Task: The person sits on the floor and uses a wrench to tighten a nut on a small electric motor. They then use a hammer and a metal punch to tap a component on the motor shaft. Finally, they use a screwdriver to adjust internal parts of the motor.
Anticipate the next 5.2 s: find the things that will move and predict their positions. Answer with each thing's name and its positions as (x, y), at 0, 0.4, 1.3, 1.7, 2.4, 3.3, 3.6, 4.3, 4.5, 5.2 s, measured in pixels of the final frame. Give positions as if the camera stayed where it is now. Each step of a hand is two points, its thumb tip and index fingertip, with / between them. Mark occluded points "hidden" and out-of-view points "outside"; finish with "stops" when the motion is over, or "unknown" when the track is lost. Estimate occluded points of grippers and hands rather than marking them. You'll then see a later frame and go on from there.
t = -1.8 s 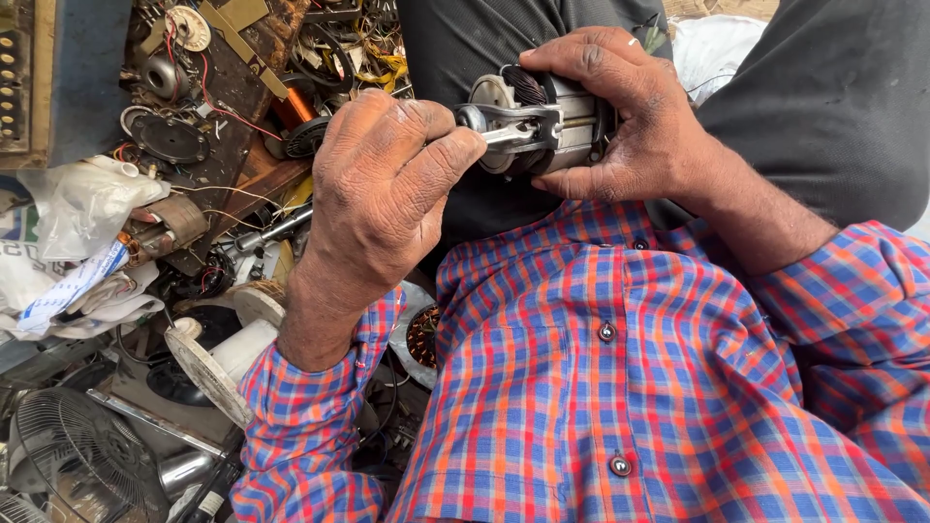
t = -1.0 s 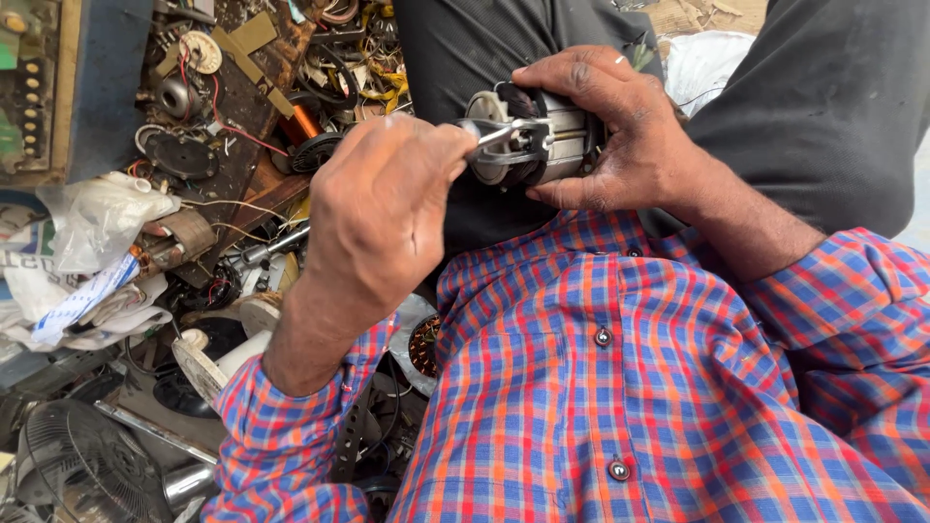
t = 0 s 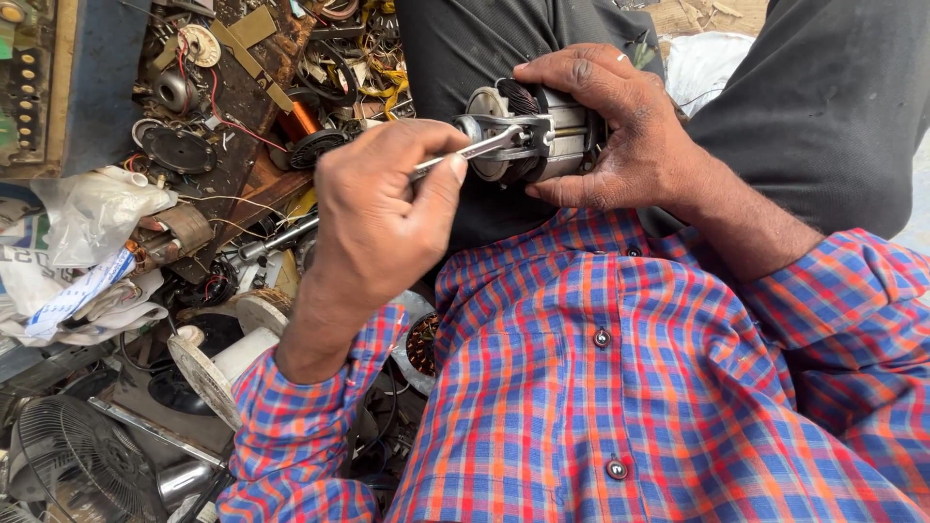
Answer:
small electric motor: (535, 132) (532, 129) (567, 120) (567, 113) (563, 103) (542, 101) stops
small silver open-ended wrench: (465, 153) (389, 138) (543, 155) (543, 142) hidden (409, 100) (470, 115) (463, 108) (499, 100) (493, 110)
left hand: (452, 155)/(453, 142) (358, 111)/(378, 120) (530, 126)/(517, 120) (524, 113)/(514, 104) (525, 117)/(519, 102) (460, 95)/(456, 53) (492, 132)/(482, 99) (486, 111)/(480, 98) (487, 109)/(484, 94) (482, 114)/(473, 118)
right hand: (534, 188)/(526, 78) (538, 183)/(526, 73) (539, 176)/(533, 65) (540, 174)/(537, 50) (542, 165)/(533, 42) (545, 161)/(533, 35) (551, 159)/(537, 25) (540, 161)/(527, 27) stops

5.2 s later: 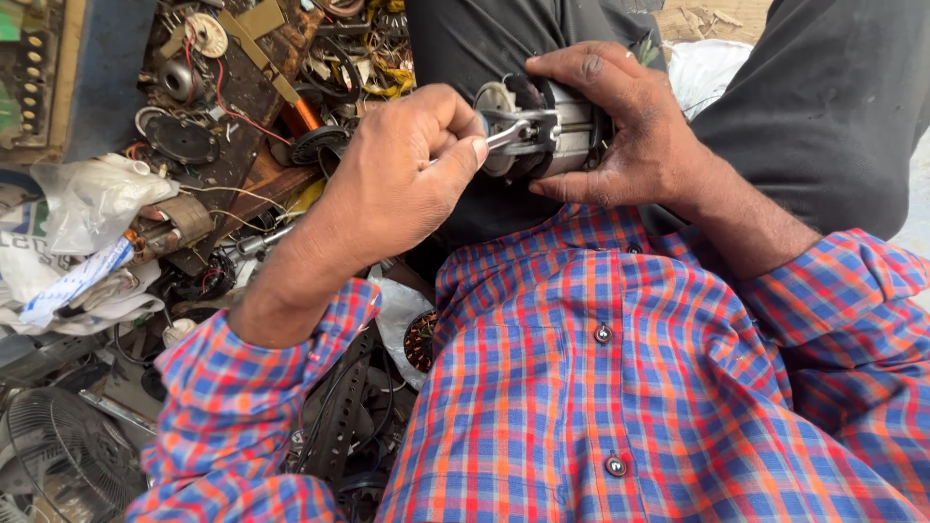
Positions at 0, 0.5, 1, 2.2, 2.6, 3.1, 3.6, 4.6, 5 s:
small silver open-ended wrench: (491, 141) (497, 144) (499, 140) (475, 116) (535, 131) (552, 144) (547, 121) (517, 148) (536, 146)
left hand: (480, 143)/(472, 146) (451, 154)/(479, 132) (468, 147)/(475, 132) (455, 135)/(457, 130) (517, 136)/(512, 120) (518, 134)/(515, 128) (523, 129)/(516, 112) (513, 130)/(516, 108) (518, 135)/(502, 131)

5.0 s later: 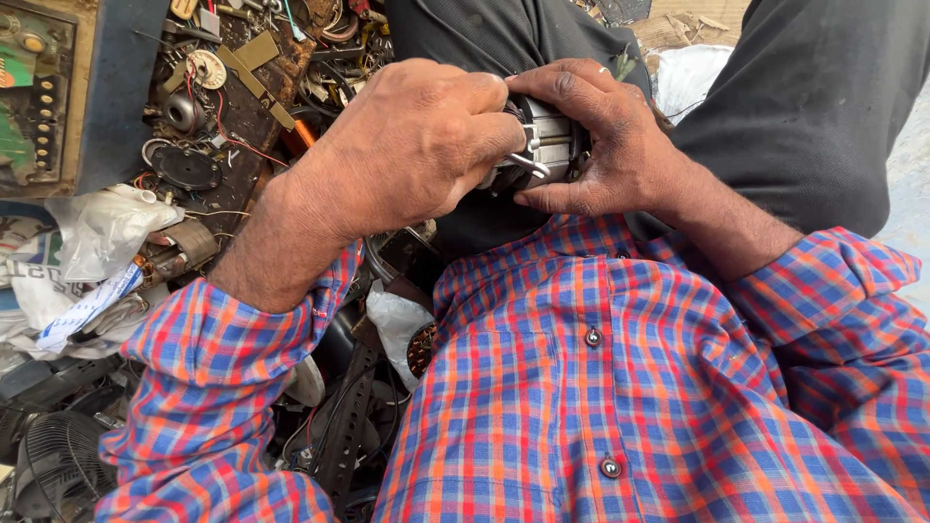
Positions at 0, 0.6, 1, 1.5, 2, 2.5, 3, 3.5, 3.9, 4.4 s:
small electric motor: (535, 144) (530, 144) (523, 143) (542, 146) (535, 136) (524, 126) (517, 99) (554, 89) (558, 77) (534, 76)
small silver open-ended wrench: (520, 161) (515, 147) (502, 160) (524, 176) (514, 159) (490, 144) outside (147, 98) (281, 168) hidden
left hand: (503, 152)/(486, 149) (485, 153)/(482, 137) (492, 161)/(490, 145) (500, 154)/(482, 153) (490, 144)/(481, 141) (478, 157)/(468, 135) outside unknown
right hand: (521, 199)/(513, 91) (521, 199)/(513, 89) (521, 202)/(510, 90) (521, 200)/(512, 93) (527, 184)/(512, 77) (526, 182)/(510, 77) (523, 149)/(527, 33) (536, 145)/(572, 24) (532, 132)/(576, 28) (516, 128)/(549, 17)

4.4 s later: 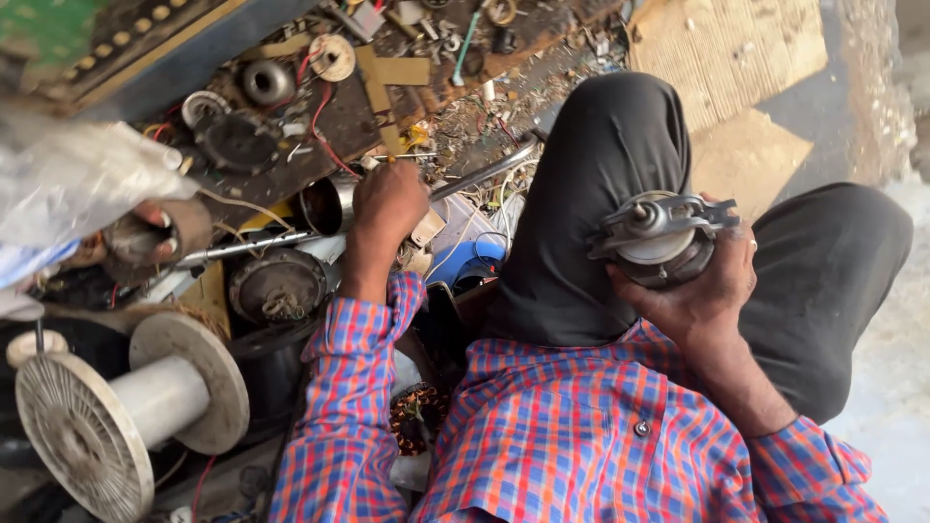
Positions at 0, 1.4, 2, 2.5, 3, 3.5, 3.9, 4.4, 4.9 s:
small electric motor: (661, 238) (716, 357) (675, 325) (629, 319) (664, 296) (653, 294) (651, 297) (647, 295) (644, 293)
small silver open-ended wrench: hidden (679, 329) (613, 318) (580, 287) (620, 265) (658, 306) (663, 306) (661, 302) (645, 297)
left hand: (431, 175)/(421, 174) (697, 398)/(720, 300) (665, 362)/(644, 283) (611, 276)/(592, 270) (640, 257)/(622, 244) (623, 316)/(648, 282) (644, 303)/(642, 283) (643, 302)/(636, 284) (628, 293)/(614, 285)
right hand: (616, 267)/(702, 206) (737, 399)/(631, 308) (697, 333)/(615, 279) (624, 367)/(633, 270) (653, 341)/(664, 242) (643, 343)/(652, 244) (633, 341)/(649, 248) (629, 339)/(646, 247) (626, 339)/(647, 245)

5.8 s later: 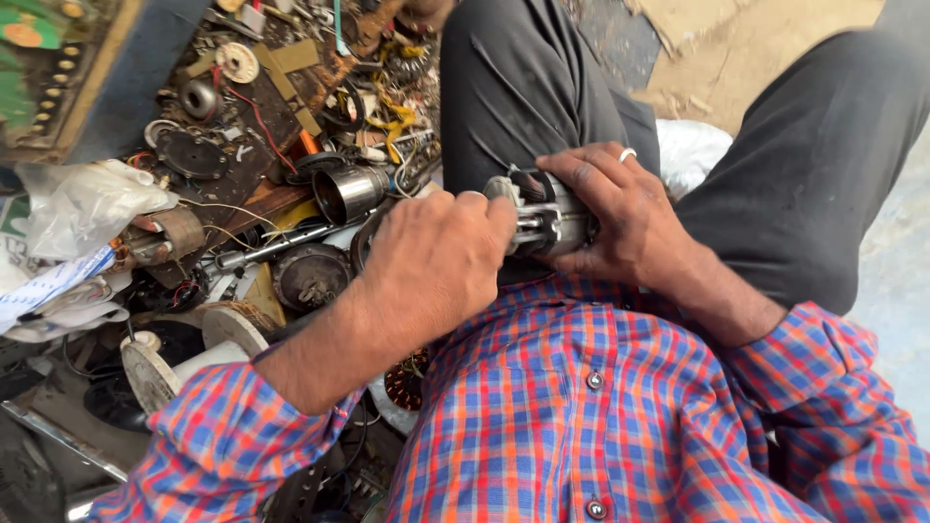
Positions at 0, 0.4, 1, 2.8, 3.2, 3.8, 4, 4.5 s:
small electric motor: (541, 214) (622, 226) (628, 237) (605, 210) stops
small silver open-ended wrench: (523, 225) (510, 245) (588, 255) hidden hidden hidden hidden hidden
screwdriver with a long cream handle: outside outside hidden hidden hidden (472, 51) (473, 49) (500, 29)
left hand: (490, 227)/(485, 232) (533, 266)/(523, 201) (603, 268)/(595, 225) unknown
right hand: (547, 256)/(544, 159) (642, 269)/(619, 169) (657, 271)/(621, 190) (675, 165)/(690, 107) (639, 118)/(668, 58) (562, 93)/(577, 93) (563, 95)/(576, 92) (576, 83)/(593, 83)

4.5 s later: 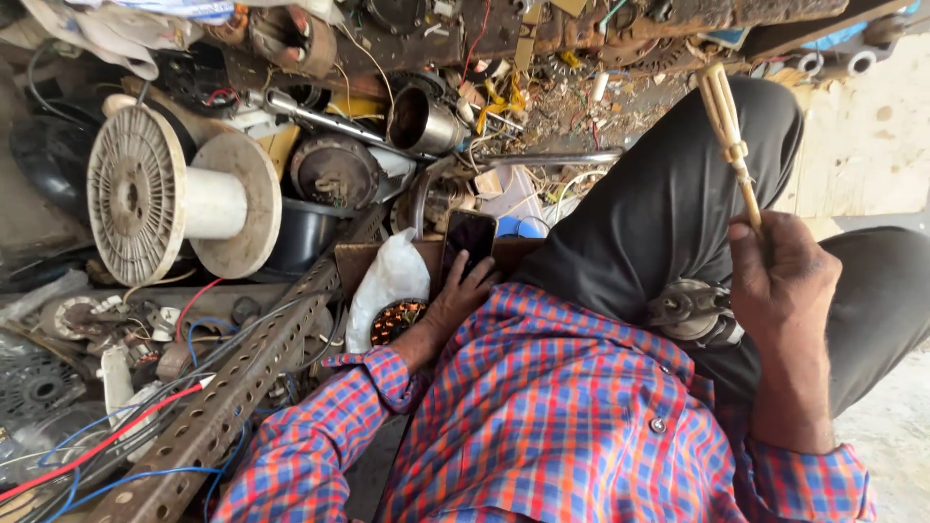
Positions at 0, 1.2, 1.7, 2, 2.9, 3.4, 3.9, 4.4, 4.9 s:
screwdriver with a long cream handle: (735, 153) outside outside (917, 348) (613, 361) (638, 355) (637, 340) (638, 339) (650, 318)
tubular metal socket tool: hidden (471, 224) (466, 144) (474, 160) (562, 219) (564, 263) (562, 254) (541, 237) (505, 219)
left hand: (501, 275)/(518, 262) (454, 202)/(478, 207) (430, 142)/(435, 135) (463, 111)/(487, 140) (537, 282)/(531, 209) (569, 360)/(526, 263) (571, 339)/(522, 268) (523, 319)/(511, 238) (490, 281)/(469, 218)
right hand: (741, 223)/(746, 230) (884, 313)/(862, 298) outside/(856, 348) (803, 334)/(776, 347) (651, 320)/(661, 353) (675, 326)/(671, 351) (674, 315)/(666, 338) (677, 316)/(665, 341) (690, 303)/(675, 335)

